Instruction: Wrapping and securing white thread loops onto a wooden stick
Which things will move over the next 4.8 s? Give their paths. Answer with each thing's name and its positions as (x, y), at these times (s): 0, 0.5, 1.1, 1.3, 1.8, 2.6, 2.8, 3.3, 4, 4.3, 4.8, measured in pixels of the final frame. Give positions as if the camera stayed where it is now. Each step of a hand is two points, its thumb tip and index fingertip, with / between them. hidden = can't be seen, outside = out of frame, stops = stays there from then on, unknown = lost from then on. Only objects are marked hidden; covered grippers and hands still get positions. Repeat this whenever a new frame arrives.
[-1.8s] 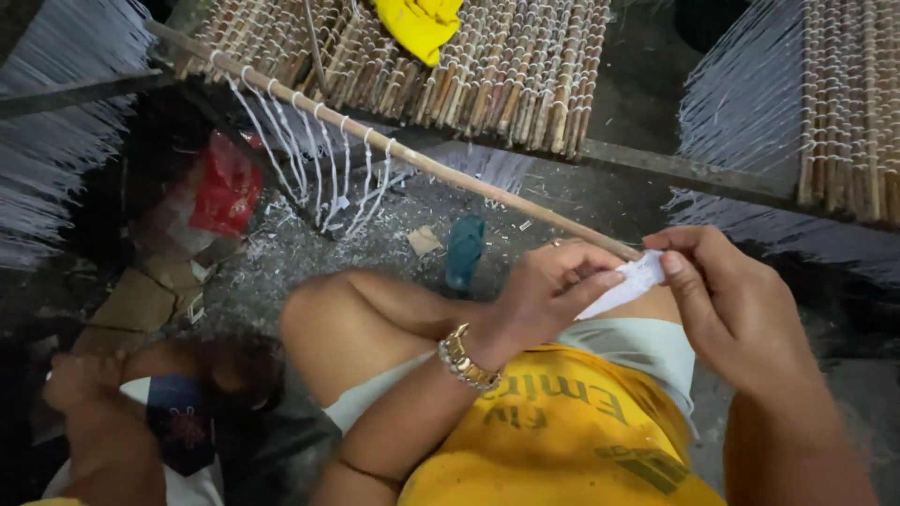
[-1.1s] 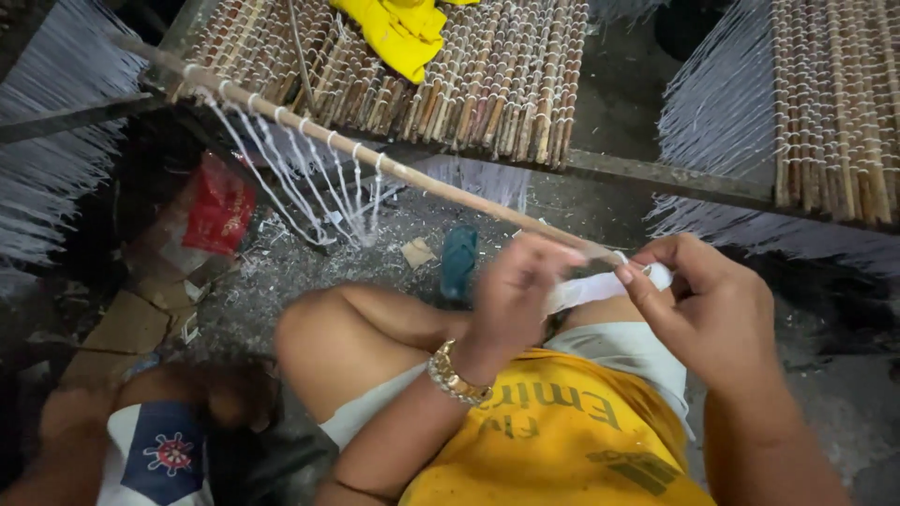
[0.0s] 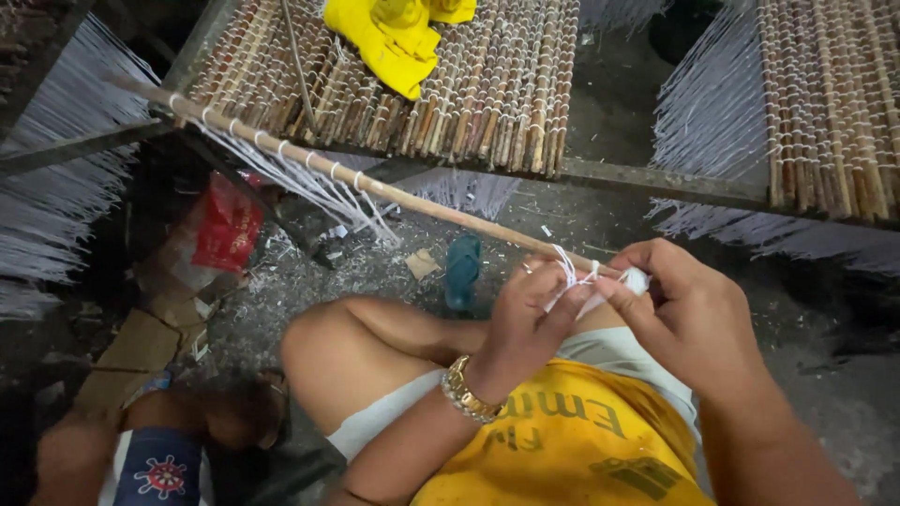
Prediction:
wooden stick with thread loops: (373, 186) (368, 188) (381, 197) (376, 209) (387, 206) (384, 217) (387, 210) (374, 197) (343, 203) (312, 204) (319, 179)
white thread bundle: (602, 292) (622, 293) (601, 305) (610, 310) (610, 313) (608, 304) (605, 318) (600, 314) (602, 335) (600, 335) (606, 329)
tangled white thread loop: hidden hidden hidden hidden (563, 270) (581, 276) (565, 269) (572, 276) (563, 288) stops
left hand: (584, 291)/(574, 304) (590, 301)/(602, 296) (568, 290)/(575, 277) (581, 298)/(589, 294) (507, 263)/(513, 255) (558, 285)/(582, 290) (515, 266)/(521, 283) (564, 293)/(553, 293) (534, 282)/(531, 283) (574, 313)/(583, 284) (580, 313)/(585, 293)
right hand: (608, 287)/(620, 274) (622, 283)/(631, 275) (609, 286)/(636, 271) (607, 276)/(639, 280) (630, 280)/(645, 275) (607, 285)/(629, 282) (616, 289)/(619, 285) (618, 293)/(609, 280) (609, 302)/(584, 296) (618, 298)/(600, 283) (619, 298)/(603, 280)

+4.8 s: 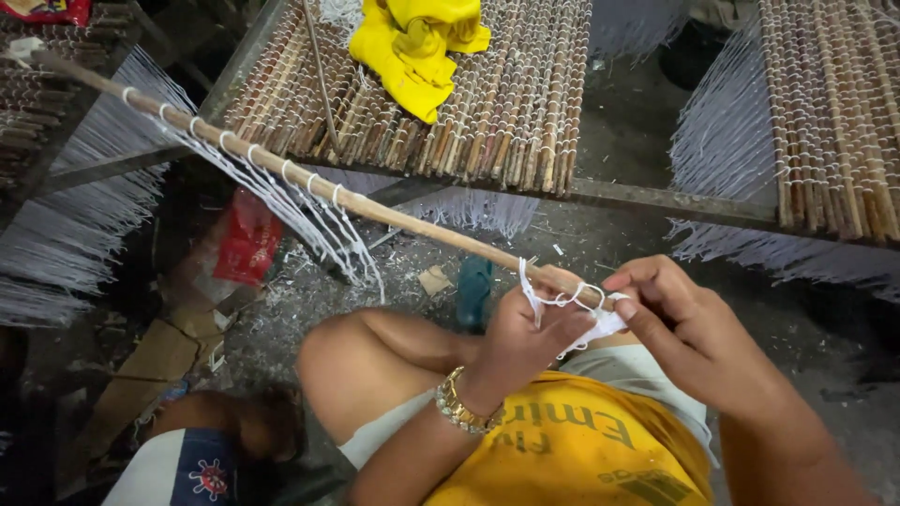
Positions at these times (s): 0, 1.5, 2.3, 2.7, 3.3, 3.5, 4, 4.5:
wooden stick with thread loops: (337, 194) (334, 269) (376, 232) (358, 234) (436, 249) (445, 255) (454, 262) (358, 251)
white thread bundle: (599, 323) (587, 321) (584, 326) (639, 349) (640, 364) stops
tangled white thread loop: (577, 295) (584, 305) (573, 292) (512, 263) (530, 292) (540, 311) (547, 324) (731, 304)
left hand: (587, 321)/(592, 303) (573, 305)/(577, 284) (512, 277)/(522, 266) (435, 251)/(444, 239) (469, 263)/(479, 251) (487, 265)/(499, 259) (472, 262)/(484, 257) (367, 257)/(380, 244)
right hand: (626, 307)/(610, 290) (616, 320)/(612, 307) (637, 320)/(627, 297) (742, 366)/(726, 351) (669, 302)/(655, 274) (582, 337)/(564, 247) (597, 306)/(579, 333) (764, 299)/(746, 300)

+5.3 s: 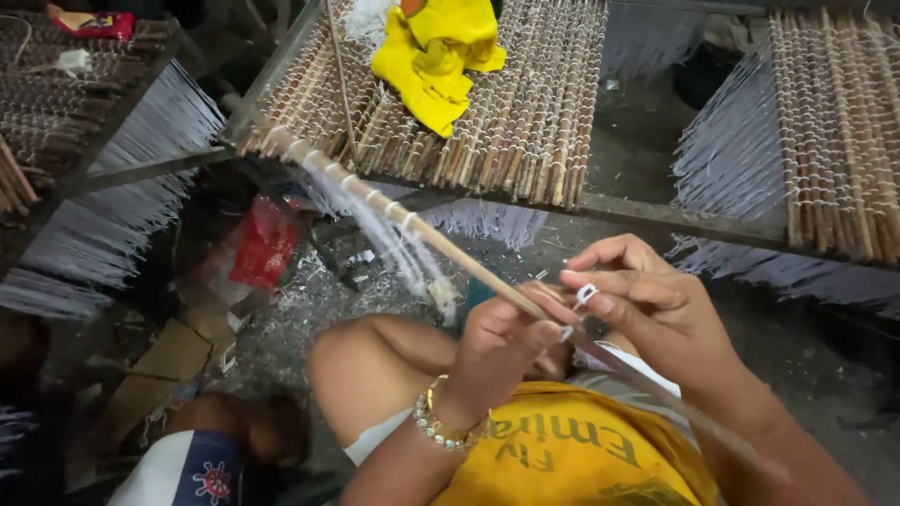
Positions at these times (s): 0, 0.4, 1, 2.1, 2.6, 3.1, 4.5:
wooden stick with thread loops: (513, 295) (502, 309) (481, 304) (415, 308) (437, 314) (463, 335) (407, 307)
tangled white thread loop: (584, 295) (585, 295) (580, 302) outside (875, 213) stops
left hand: (557, 330)/(566, 321) (535, 331)/(543, 322) (506, 323)/(507, 307) (448, 339)/(456, 328) (464, 333)/(467, 325) (456, 343)/(454, 326) (473, 325)/(475, 306)
right hand: (590, 307)/(565, 283) (614, 289)/(598, 259) (631, 304)/(627, 287) outside outside (724, 442)/(712, 415) (717, 362)/(715, 324)

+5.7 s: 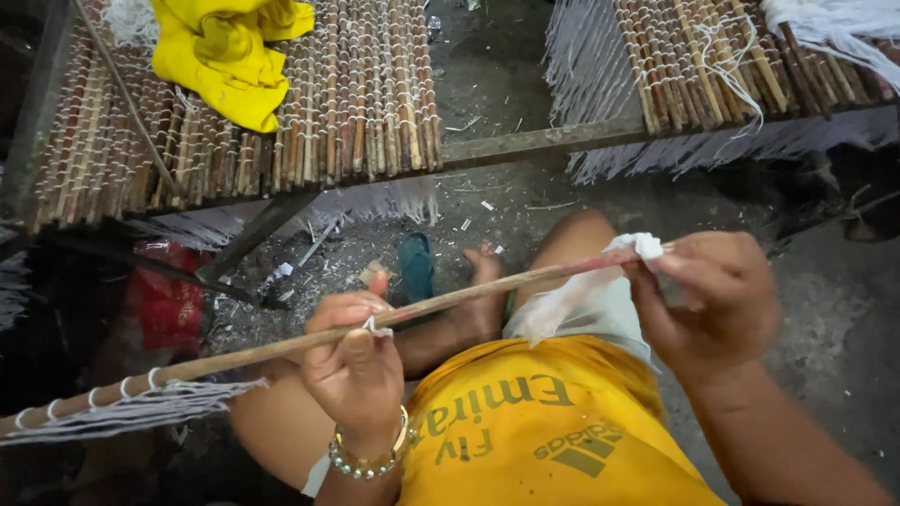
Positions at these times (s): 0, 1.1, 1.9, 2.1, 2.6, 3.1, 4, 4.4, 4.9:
wooden stick with thread loops: (302, 342) (278, 319) (211, 271) (170, 238) (191, 202) (180, 180) (242, 227) (238, 227) (209, 225)
white thread bundle: (579, 288) (539, 288) (442, 268) (425, 251) (403, 196) (411, 170) (471, 214) (465, 247) (447, 251)
left hand: (365, 336)/(366, 315) (386, 304)/(385, 291) (426, 260)/(448, 253) (424, 261)/(417, 267) (391, 210)/(372, 185) (381, 189)/(385, 171) (372, 230)/(385, 217) (387, 230)/(378, 222) (337, 225)/(346, 252)
right hand: (635, 256)/(671, 263) (618, 277)/(600, 249) (483, 247)/(471, 218) (467, 232)/(447, 207) (462, 174)/(424, 169) (440, 179)/(439, 165) (515, 196)/(489, 174) (509, 202)/(494, 187) (477, 212)/(468, 198)

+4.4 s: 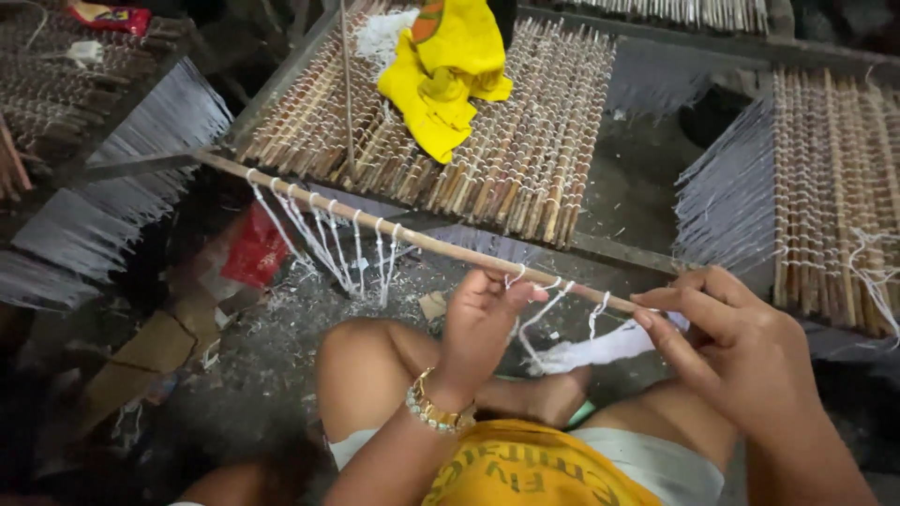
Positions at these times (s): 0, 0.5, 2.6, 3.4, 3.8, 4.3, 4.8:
wooden stick with thread loops: (419, 240) (397, 229) (572, 242) (419, 246) (376, 219) (376, 209) (376, 229)
white thread bundle: (607, 346) (596, 337) (697, 346) (604, 350) (613, 348) stops
left hand: (527, 295)/(522, 285) (489, 273)/(490, 298) (418, 218)/(420, 180) (588, 333)/(599, 321) (589, 336)/(609, 330) (583, 330)/(586, 327) (599, 344)/(615, 343)
right hand: (651, 324)/(643, 305) (616, 318)/(612, 303) (763, 307)/(762, 303) (668, 330)/(644, 312) (664, 334)/(644, 314) (645, 332)/(641, 326) (647, 338)/(634, 324)

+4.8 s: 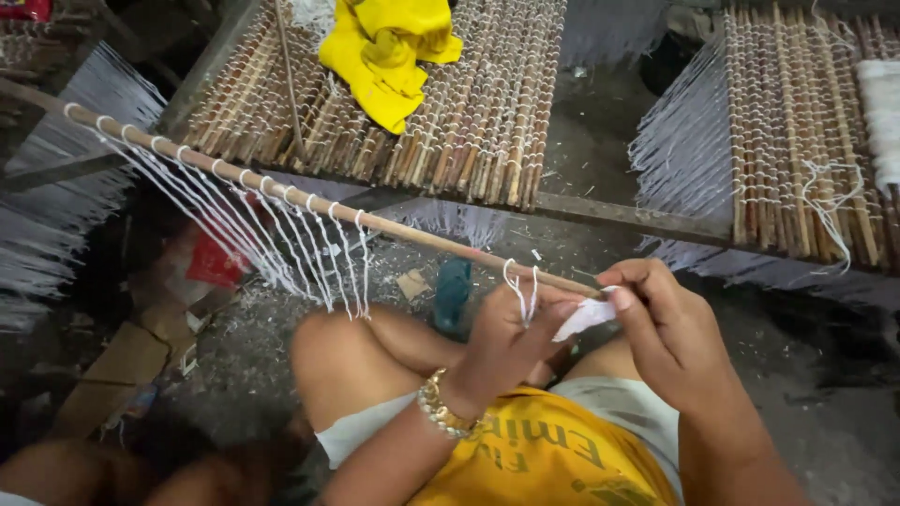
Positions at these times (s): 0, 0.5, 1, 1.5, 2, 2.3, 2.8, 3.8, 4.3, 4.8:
wooden stick with thread loops: (323, 207) (321, 184) (319, 183) (371, 218) (355, 203) (369, 197) (404, 192) (371, 192) (360, 178) (337, 197)
white thread bundle: (588, 313) (597, 313) (595, 309) (599, 313) (596, 323) (585, 315) (606, 304) (583, 301) (602, 305) (592, 309)
left hand: (568, 310)/(584, 307) (578, 315)/(584, 312) (574, 310)/(577, 307) (517, 285)/(527, 277) (504, 276)/(505, 262) (484, 259)/(488, 283) (428, 227)/(440, 238) (550, 283)/(563, 281) (575, 302)/(572, 298) (562, 291)/(578, 271)
right hand: (616, 299)/(603, 286) (621, 298)/(610, 278) (617, 297)/(610, 276) (629, 302)/(635, 286) (630, 302)/(634, 287) (610, 299)/(610, 287) (651, 278)/(658, 268) (635, 286)/(625, 273) (636, 289)/(626, 277) (613, 304)/(608, 289)

